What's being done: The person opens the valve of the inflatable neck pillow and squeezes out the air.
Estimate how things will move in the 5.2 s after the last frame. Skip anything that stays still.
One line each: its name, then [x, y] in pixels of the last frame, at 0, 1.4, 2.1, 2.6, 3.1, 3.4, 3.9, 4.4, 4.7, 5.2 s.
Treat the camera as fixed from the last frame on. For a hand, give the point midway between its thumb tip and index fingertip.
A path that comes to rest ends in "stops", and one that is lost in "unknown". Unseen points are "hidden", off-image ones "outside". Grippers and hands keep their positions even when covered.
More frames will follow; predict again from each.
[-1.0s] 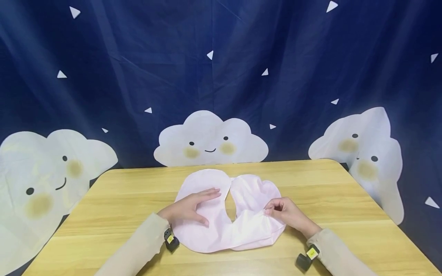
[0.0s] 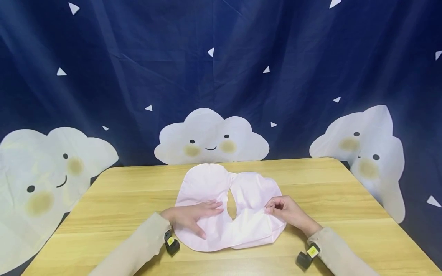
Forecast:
left hand: [213, 224] [214, 224] [199, 195] [179, 183] [178, 186] [179, 188] [176, 189] [173, 191] [172, 191] [174, 188]
right hand: [265, 212] [265, 214] [269, 201] [280, 183] [277, 188] [275, 190] [279, 190] [282, 190] [281, 191] [278, 184]

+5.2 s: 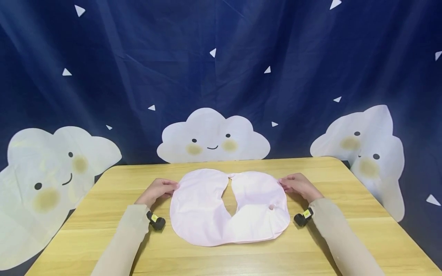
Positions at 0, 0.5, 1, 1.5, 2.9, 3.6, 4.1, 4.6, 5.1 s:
left hand: [177, 186] [180, 180] [182, 178] [182, 178] [174, 186] [169, 206] [170, 215] stops
right hand: [279, 183] [273, 178] [271, 178] [272, 176] [280, 184] [287, 217] [285, 217] [286, 209] [289, 216]

